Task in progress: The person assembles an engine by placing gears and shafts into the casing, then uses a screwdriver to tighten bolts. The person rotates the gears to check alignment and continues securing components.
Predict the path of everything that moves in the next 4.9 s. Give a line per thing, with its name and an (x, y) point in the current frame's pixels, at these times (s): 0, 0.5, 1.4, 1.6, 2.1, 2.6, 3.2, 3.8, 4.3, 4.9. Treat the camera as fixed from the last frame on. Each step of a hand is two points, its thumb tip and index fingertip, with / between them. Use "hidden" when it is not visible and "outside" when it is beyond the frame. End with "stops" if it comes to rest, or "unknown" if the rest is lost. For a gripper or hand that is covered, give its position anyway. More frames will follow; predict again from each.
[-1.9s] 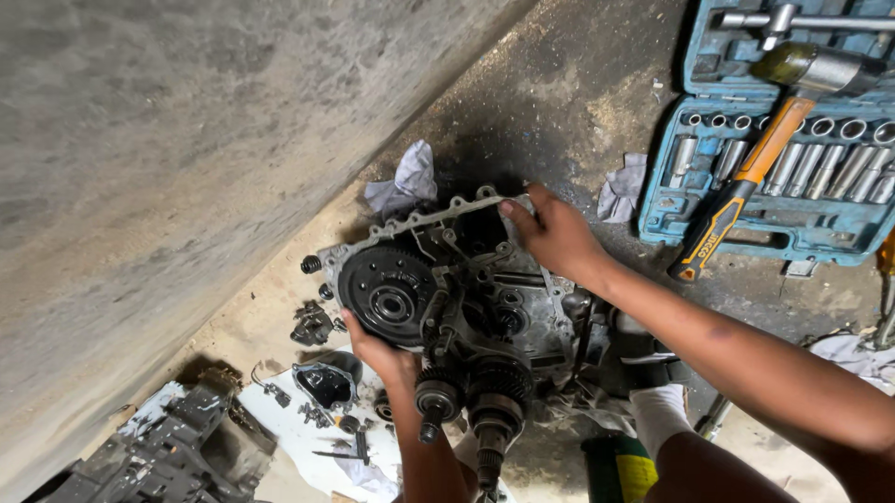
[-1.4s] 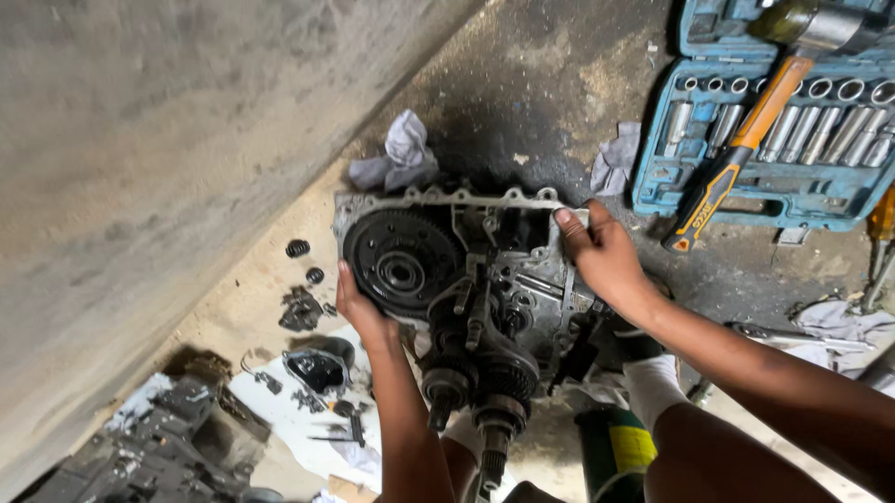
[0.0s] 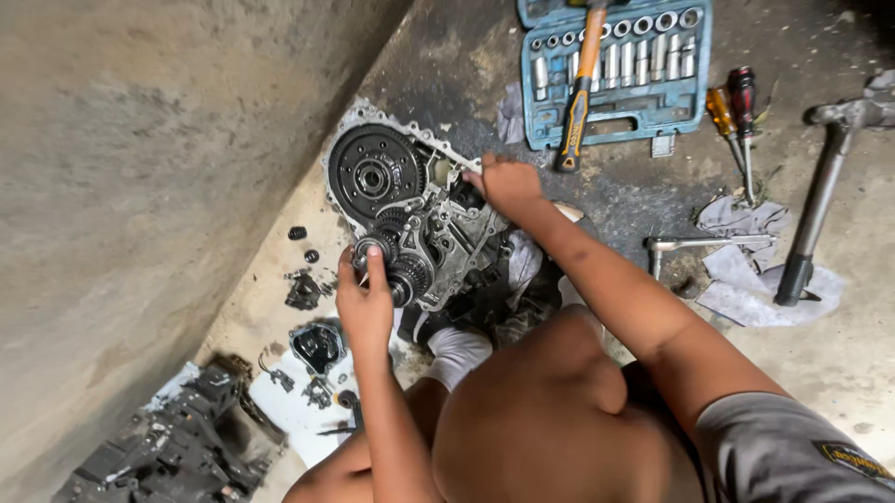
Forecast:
screwdriver with dark red handle: (745, 126) (745, 126) (745, 126) (751, 120) (737, 146) (531, 218) (510, 222) stops
left hand: (374, 249)/(352, 248) (389, 254)/(355, 252) (399, 254)/(363, 251) (399, 258)/(365, 250) (402, 253)/(368, 249) stops
right hand: (460, 170)/(488, 167) (479, 196)/(497, 179) (740, 88)/(755, 83) (722, 88)/(746, 81) (755, 170)/(784, 162) (553, 236)/(567, 217) (535, 243)/(541, 227) (525, 244)/(545, 235) (534, 244)/(548, 234) (542, 242)/(553, 230)

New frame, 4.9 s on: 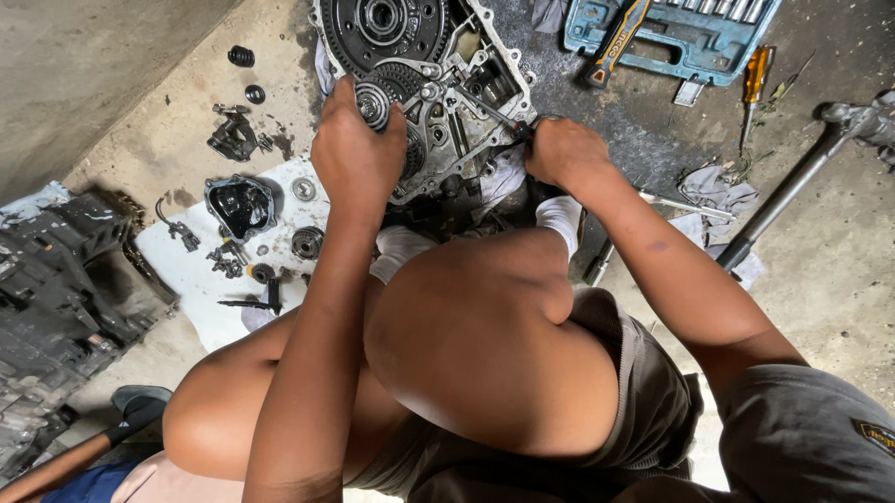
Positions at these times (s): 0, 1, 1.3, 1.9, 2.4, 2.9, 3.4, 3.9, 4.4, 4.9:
open gearbox casing with gears and shafts: (420, 77) (413, 82) (412, 82) (416, 64) (420, 38) (411, 77) (411, 87) (395, 85) (409, 58) (420, 55)
screwdriver with dark red handle: (506, 123) (504, 82) (507, 77) (521, 81) (540, 77) (576, 100) (568, 90) (559, 78) outside outside
left hand: (394, 107)/(347, 81) (399, 104)/(356, 85) (399, 105)/(360, 83) (394, 110)/(354, 76) (391, 111)/(356, 86) (400, 91)/(363, 69) (411, 67)/(368, 40) (371, 81)/(352, 69) (373, 175)/(406, 188) (388, 175)/(438, 188)
right hand: (534, 155)/(547, 147) (525, 101)/(547, 83) (531, 94)/(554, 75) (534, 98)/(550, 77) (548, 95)/(579, 93) (579, 123)/(602, 133) (819, 371)/(791, 304) (540, 111)/(567, 130) outside outside

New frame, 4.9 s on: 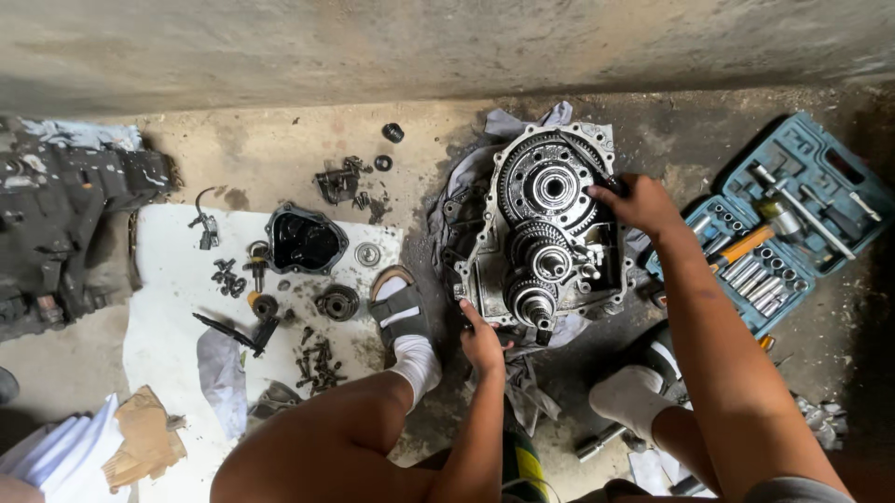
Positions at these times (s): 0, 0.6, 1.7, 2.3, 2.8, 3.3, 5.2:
open gearbox casing with gears and shafts: (545, 226) (548, 223) (543, 279) (543, 279) (543, 279) (547, 270) (549, 284)
screwdriver with dark red handle: (601, 173) (619, 186) (549, 348) (553, 331) (551, 330) (548, 333) (545, 339)
left hand: (463, 294)/(487, 319) (436, 257)/(455, 292) (479, 246)/(445, 198) (441, 318)/(403, 287) (458, 311)/(424, 268) (519, 275)/(498, 245) (486, 304)/(465, 261)
right hand: (587, 188)/(614, 190) (607, 201)/(623, 204) (534, 355)/(547, 363) (539, 334)/(547, 340) (541, 338)/(550, 343) (542, 341)/(554, 343) (527, 351)/(542, 376)

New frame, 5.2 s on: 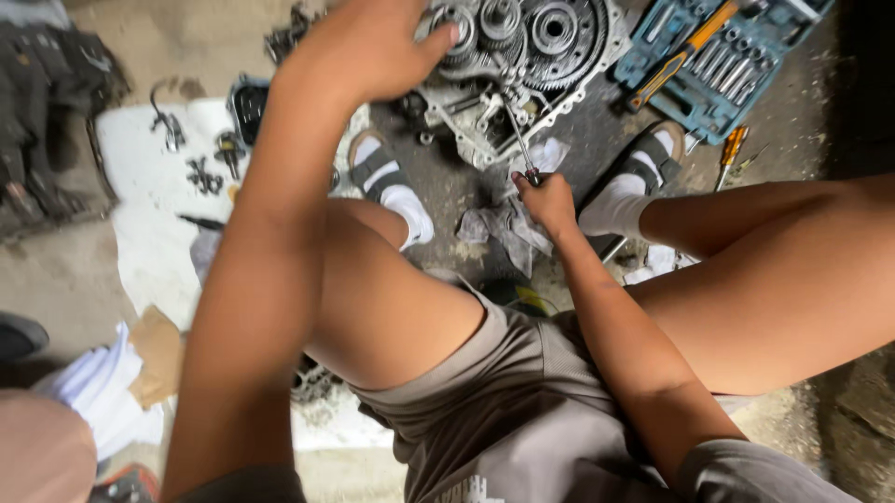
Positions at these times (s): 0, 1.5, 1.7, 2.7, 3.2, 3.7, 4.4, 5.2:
screwdriver with dark red handle: (526, 156) (563, 141) (554, 141) (532, 149) (527, 153) (530, 152) (531, 149) (539, 143)
left hand: (443, 37)/(416, 7) (456, 32)/outside (449, 73)/outside (470, 62)/(425, 8) (471, 61)/(425, 8) (473, 65)/(425, 8) (472, 66)/(428, 5) (461, 74)/(442, 8)
right hand: (510, 171)/(529, 198) (552, 167)/(571, 160) (544, 166)/(556, 163) (523, 175)/(529, 171) (520, 180)/(528, 173) (523, 176)/(528, 173) (524, 175)/(539, 163) (533, 166)/(542, 164)

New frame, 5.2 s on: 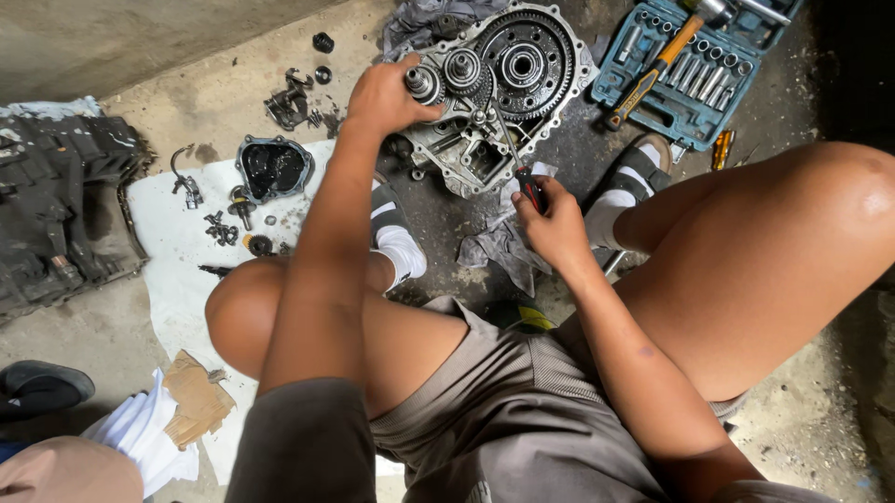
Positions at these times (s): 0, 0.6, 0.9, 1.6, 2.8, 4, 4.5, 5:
screwdriver with dark red handle: (520, 170) (564, 164) (542, 180) (531, 178) (522, 189) stops
left hand: (442, 114)/(419, 57) (444, 115)/(417, 50) (396, 126)/(348, 73) (297, 152)/(282, 154) (330, 152)/(306, 135) (324, 152)/(298, 138) stops
right hand: (516, 193)/(526, 189) (557, 189)/(569, 187) (539, 198)/(551, 192) (534, 198)/(538, 207) (513, 209)/(516, 209) (531, 203)/(530, 213) (534, 204)/(530, 214) (528, 200)/(528, 211)

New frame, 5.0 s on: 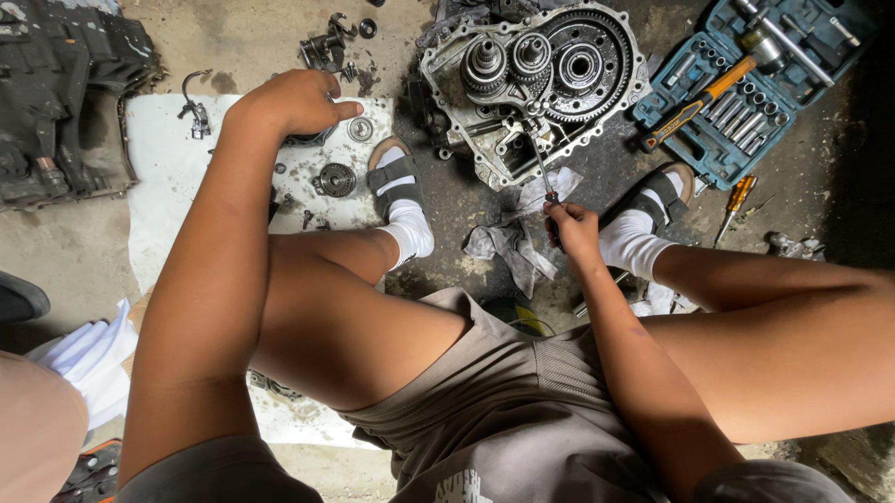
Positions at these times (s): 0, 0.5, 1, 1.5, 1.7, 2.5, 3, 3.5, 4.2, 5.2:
screwdriver with dark red handle: (550, 191) (547, 191) (552, 190) (545, 194) (546, 192) (539, 183) (546, 188) (543, 184) (538, 176) (537, 178)
left hand: (358, 113)/(332, 94) (356, 117)/(328, 97) (353, 117)/(325, 98) (352, 116)/(326, 99) (352, 114)/(326, 96) (343, 121)/(319, 107) (360, 112)/(333, 90) (350, 117)/(325, 97) (341, 125)/(318, 114) (341, 115)/(317, 106)
right hand: (549, 204)/(546, 215) (546, 202)/(549, 213) (547, 210)/(559, 208) (539, 208)/(549, 215) (539, 204)/(547, 210) (522, 191)/(538, 197) (537, 199)/(546, 219) (534, 196)/(544, 222) (520, 184)/(537, 195) (521, 194)/(542, 218)

